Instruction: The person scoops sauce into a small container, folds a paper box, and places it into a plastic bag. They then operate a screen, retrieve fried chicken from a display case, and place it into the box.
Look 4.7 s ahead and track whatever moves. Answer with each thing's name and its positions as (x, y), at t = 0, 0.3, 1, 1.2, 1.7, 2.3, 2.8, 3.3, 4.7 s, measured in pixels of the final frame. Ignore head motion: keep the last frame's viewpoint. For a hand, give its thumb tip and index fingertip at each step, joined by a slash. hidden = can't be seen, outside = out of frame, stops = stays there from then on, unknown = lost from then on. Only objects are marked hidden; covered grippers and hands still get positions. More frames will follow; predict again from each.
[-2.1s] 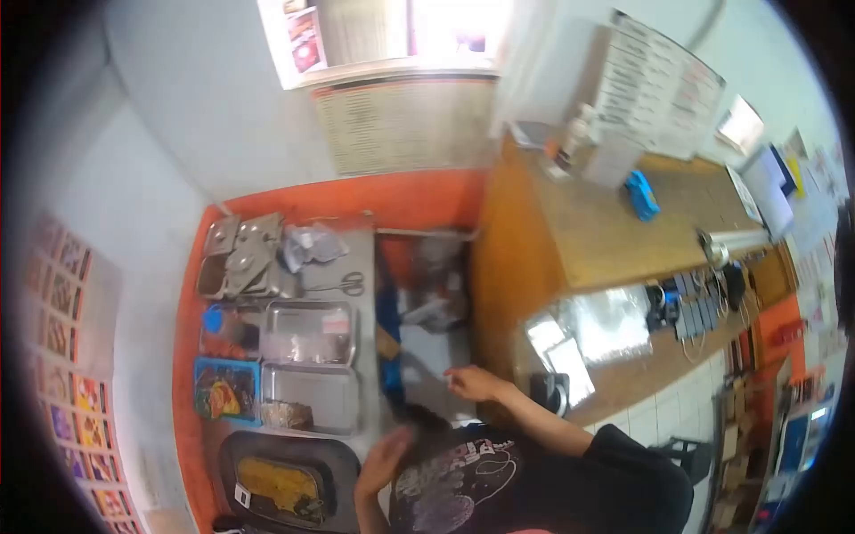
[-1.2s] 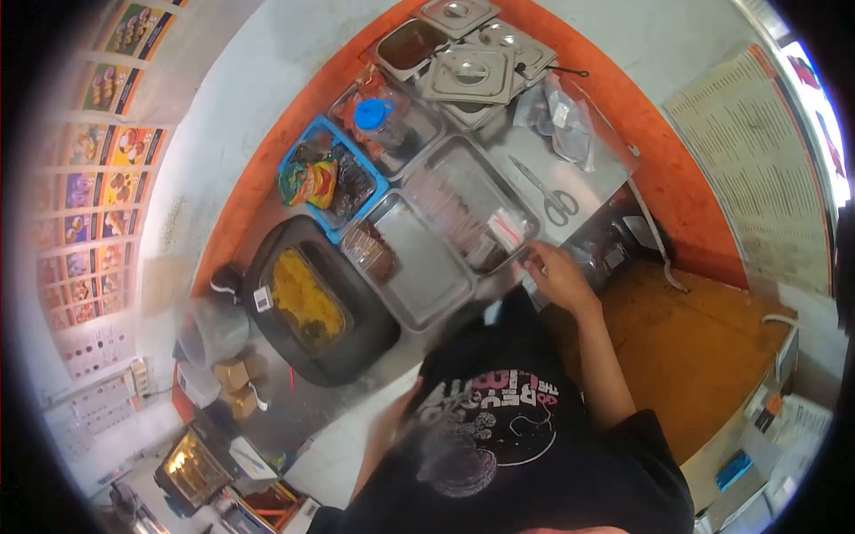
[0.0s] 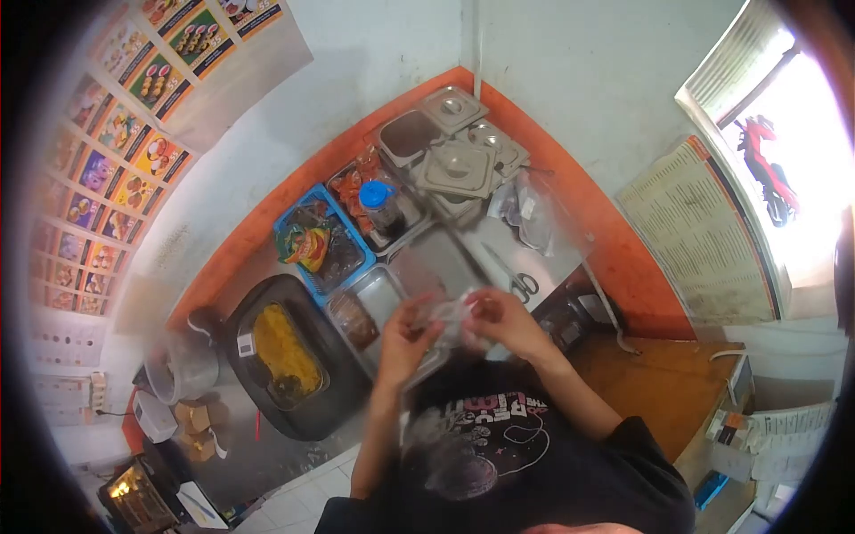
small clear zip bag: (452, 315) (453, 336) (490, 303) (502, 287) (504, 236) (453, 243) (442, 248) (441, 249) (442, 241)
square steel pan lid: (453, 108) (453, 108) (453, 108) (453, 108) (453, 108) (443, 109) (398, 131) (399, 119) (399, 119)
left hand: (440, 324)/(428, 293) (428, 339)/(415, 313) (501, 283)/(501, 278) (511, 264)/(509, 263) (514, 208)/(507, 189) (456, 210)/(430, 190) (447, 224)/(421, 201) (450, 222)/(423, 202) (455, 224)/(423, 197)
right hand: (468, 323)/(465, 312) (452, 337)/(453, 335) (508, 285)/(511, 284) (525, 280)/(530, 280) (511, 205)/(509, 196) (445, 112)/(447, 104) (398, 133)/(399, 133) (472, 125)/(462, 121) (463, 110)/(454, 109)

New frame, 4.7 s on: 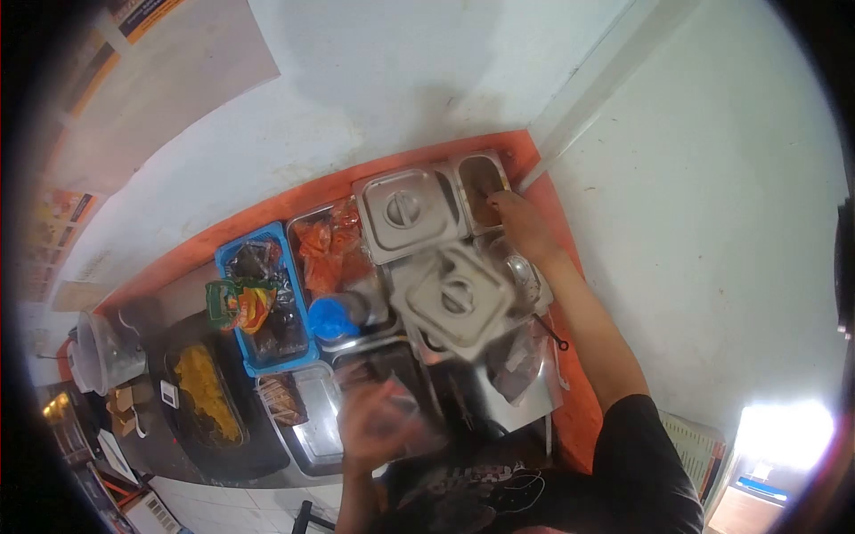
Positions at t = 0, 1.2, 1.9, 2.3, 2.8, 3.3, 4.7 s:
small clear zip bag: (398, 405) (396, 405) (406, 408) (425, 375) (458, 202) (484, 178) (494, 167)
dark long-handled ladle: (486, 196) (487, 201) (494, 202) (502, 200) (519, 196) (547, 185) (554, 185)
left hand: (418, 421)/(389, 382) (412, 420)/(389, 384) (424, 421)/(402, 387) (447, 384)/(428, 345) (482, 210)/(461, 169) (497, 178)/(488, 141) (517, 178)/(499, 138)
right hand: (503, 213)/(492, 204) (504, 216)/(501, 207) (521, 213)/(524, 209) (529, 225)/(533, 220) (554, 237)/(553, 231) (583, 231)/(584, 224) (592, 226)/(596, 221)

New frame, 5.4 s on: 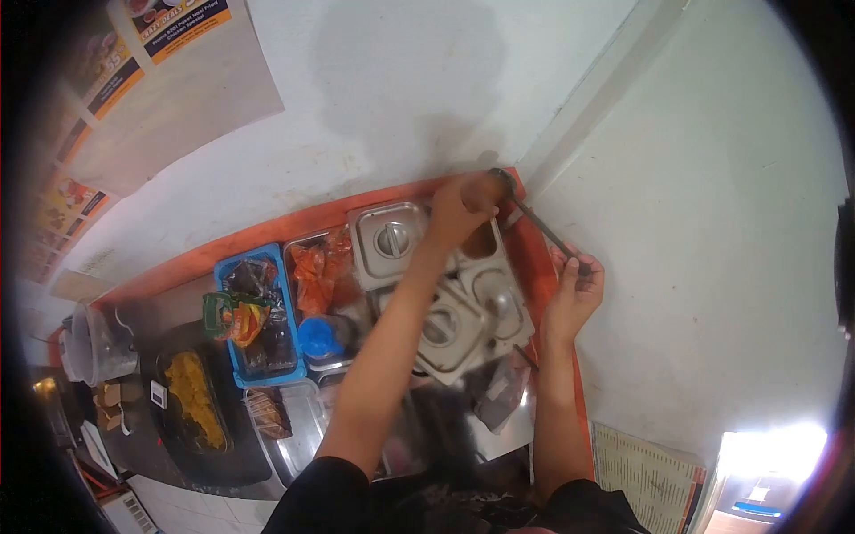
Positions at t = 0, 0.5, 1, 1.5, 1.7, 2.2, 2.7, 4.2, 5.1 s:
small clear zip bag: (478, 200) (477, 201) (474, 222) (468, 229) (479, 311) outside hidden outside outside
dark long-handled ladle: (534, 220) (526, 223) (529, 227) (514, 251) (506, 265) (516, 329) hidden hidden hidden
left hand: (495, 213)/(486, 175) (497, 212)/(481, 175) (481, 225)/(483, 187) (482, 238)/(465, 170) (493, 336)/(470, 186) unknown
right hand: (576, 258)/(577, 255) (569, 264)/(567, 260) (568, 263)/(569, 259) (541, 266)/(542, 261) (514, 267)/(517, 259) (527, 398)/(532, 379) outside unknown

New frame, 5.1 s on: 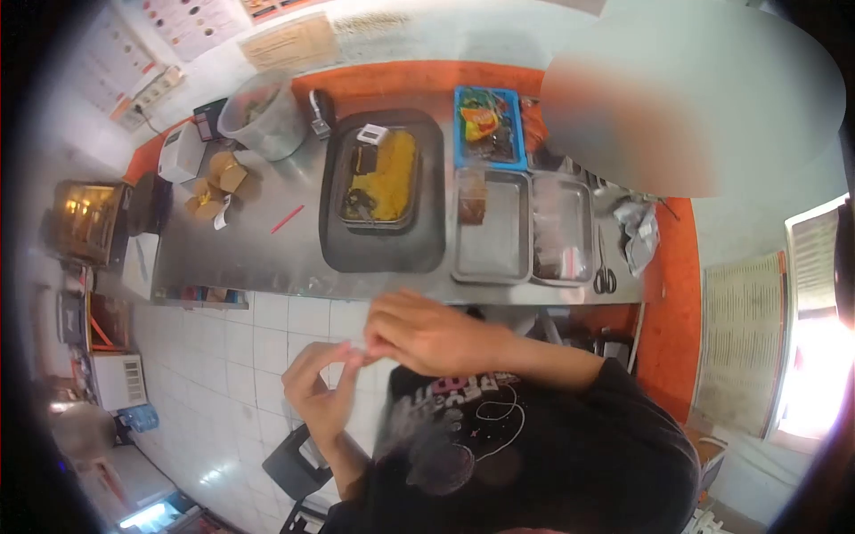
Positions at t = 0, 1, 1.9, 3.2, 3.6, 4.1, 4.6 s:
small clear zip bag: (363, 355) (227, 343) (185, 194) (208, 203) stops
red pen: (287, 219) (287, 219) (287, 219) (216, 218) (213, 218) (210, 225) (212, 216)
white paper order slip: (222, 214) (222, 214) (222, 214) (200, 215) (194, 211) (185, 206) (172, 188)
left hand: (362, 358)/(347, 339) (224, 348)/(216, 339) (177, 203)/(177, 197) (219, 239)/(221, 233) (217, 239)/(220, 239) (217, 240)/(219, 237) (209, 238)/(213, 234)
right hand: (378, 358)/(386, 345) (444, 210)/(447, 208) (219, 177)/(219, 171) (216, 218)/(217, 217) (214, 219)/(216, 218) (214, 228)/(215, 225) (220, 223)/(217, 216)

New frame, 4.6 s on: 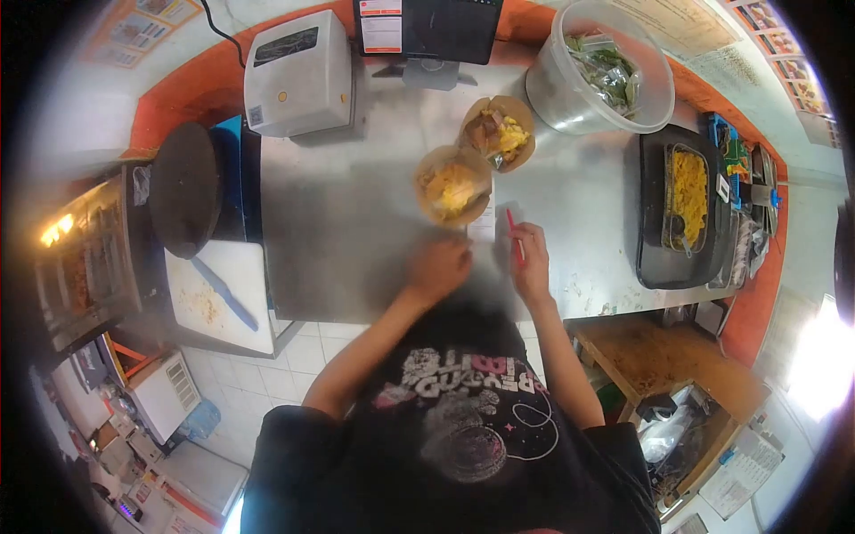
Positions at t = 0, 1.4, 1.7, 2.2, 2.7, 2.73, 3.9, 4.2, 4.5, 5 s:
red pen: (514, 234) (505, 208) stops
brown paper food box: (453, 186) (430, 191) (427, 192) (434, 194) stops
left hand: (469, 257)/(468, 247) (417, 206)/(418, 192) (414, 196)/(405, 158) (421, 202)/(426, 189) (423, 197)/(428, 188) (424, 197)/(428, 188) (425, 192)/(427, 186) (422, 188)/(423, 183) (423, 188)/(422, 186) (431, 207)/(433, 184)
right hand: (518, 240)/(514, 230) (461, 225)/(439, 197) (457, 232)/(445, 219) (443, 201)/(446, 197) (439, 197)/(441, 195) (438, 198)/(440, 195) (438, 201)/(441, 196) (435, 201)/(438, 196) (440, 201)/(443, 194) (442, 202)/(444, 194)

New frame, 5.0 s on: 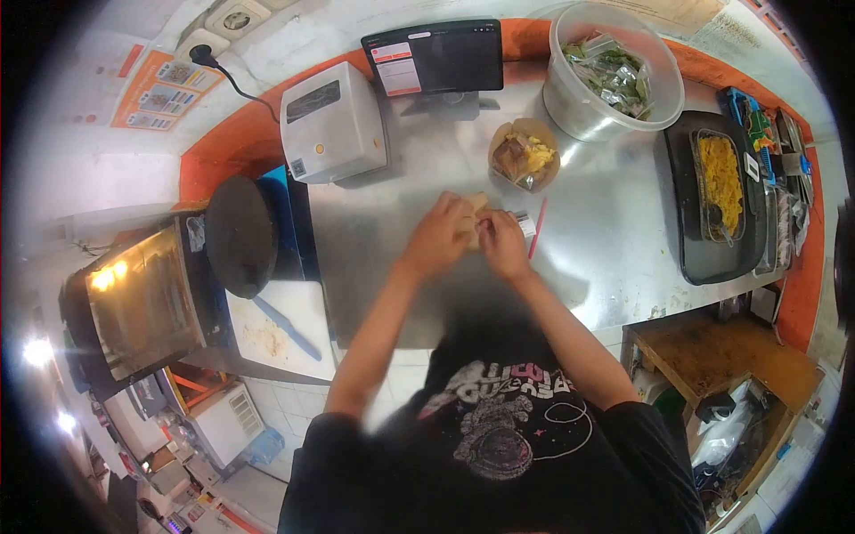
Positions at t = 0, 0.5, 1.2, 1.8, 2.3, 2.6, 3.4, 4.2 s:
left hand: (471, 235)/(469, 214) (475, 233)/(466, 196) (513, 166)/(517, 163) (521, 155)/(535, 134) (531, 151)/(533, 145) (531, 151)/(532, 146) (532, 139)/(534, 139) (525, 147)/(529, 145)
right hand: (481, 229)/(482, 221) (533, 201)/(539, 203) (539, 192)/(536, 179) (542, 167)/(543, 163) (542, 161)/(542, 160) (543, 161)/(543, 160) (543, 159)/(542, 158) (544, 171)/(544, 162)

